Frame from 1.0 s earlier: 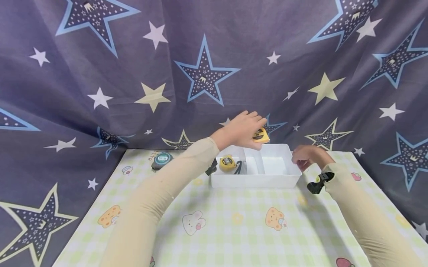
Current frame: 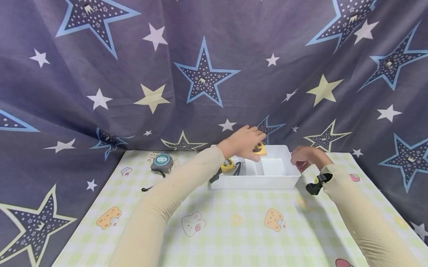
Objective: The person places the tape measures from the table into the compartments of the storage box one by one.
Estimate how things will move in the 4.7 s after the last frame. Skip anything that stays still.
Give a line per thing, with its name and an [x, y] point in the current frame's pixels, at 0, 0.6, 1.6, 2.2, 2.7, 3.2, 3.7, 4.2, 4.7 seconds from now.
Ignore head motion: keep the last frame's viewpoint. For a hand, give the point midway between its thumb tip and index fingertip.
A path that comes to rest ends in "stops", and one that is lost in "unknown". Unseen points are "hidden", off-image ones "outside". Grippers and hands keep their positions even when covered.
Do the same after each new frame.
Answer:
orange-yellow tape measure: [259, 149] [258, 157] [258, 161] [256, 162] [257, 162] [256, 162] [256, 162] [257, 160] [256, 158]
left hand: [256, 147] [255, 154] [254, 160] [254, 161] [254, 162] [253, 161] [253, 161] [251, 158] [252, 157]

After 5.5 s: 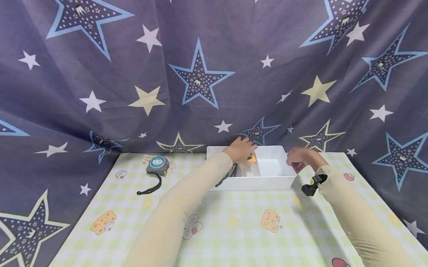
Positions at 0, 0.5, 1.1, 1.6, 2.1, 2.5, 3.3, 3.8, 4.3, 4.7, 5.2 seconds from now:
orange-yellow tape measure: [251, 158] [251, 158] [251, 160] [251, 162] [251, 163] [247, 168] stops
left hand: [248, 156] [247, 156] [247, 157] [247, 160] [248, 161] [247, 158] [245, 156] [235, 153] [207, 147] [182, 149] [162, 158]

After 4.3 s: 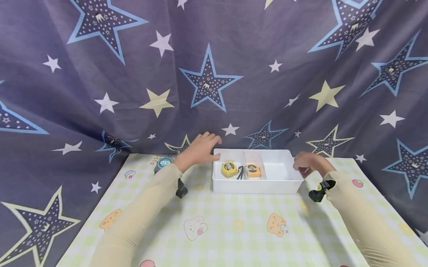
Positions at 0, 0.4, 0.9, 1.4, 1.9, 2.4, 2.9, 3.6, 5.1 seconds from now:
left hand: [215, 149] [190, 151] [170, 158] [163, 164] [164, 164] [165, 164] stops

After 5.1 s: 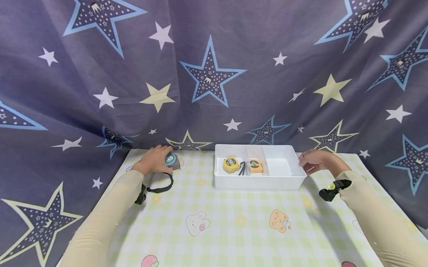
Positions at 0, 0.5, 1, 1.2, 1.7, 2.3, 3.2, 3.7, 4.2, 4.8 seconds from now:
gray and teal tape measure: [171, 160] [171, 160] [172, 161] [173, 161] [172, 161] [174, 163] [178, 159] [181, 156] [182, 154] [186, 151]
left hand: [168, 160] [168, 161] [168, 160] [169, 161] [169, 161] [171, 162] [175, 158] [178, 156] [179, 155] [182, 152]

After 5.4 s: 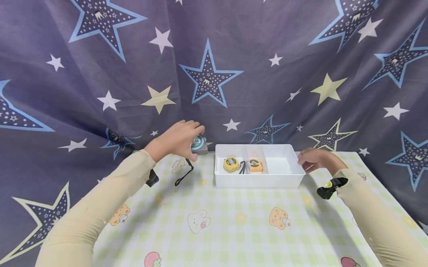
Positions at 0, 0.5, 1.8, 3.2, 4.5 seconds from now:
gray and teal tape measure: [198, 145] [215, 139] [290, 124] [297, 127] [288, 146]
left hand: [193, 146] [213, 139] [283, 125] [291, 129] [282, 147]

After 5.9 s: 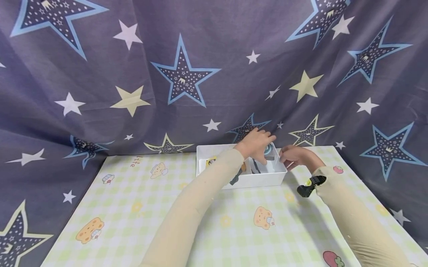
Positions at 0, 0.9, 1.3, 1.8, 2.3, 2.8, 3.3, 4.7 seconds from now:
gray and teal tape measure: [267, 151] [265, 155] [265, 156] [264, 157] [262, 158] [263, 159] [264, 161] [262, 165]
left hand: [264, 150] [260, 154] [259, 156] [256, 156] [253, 157] [255, 158] [256, 160] [263, 151]

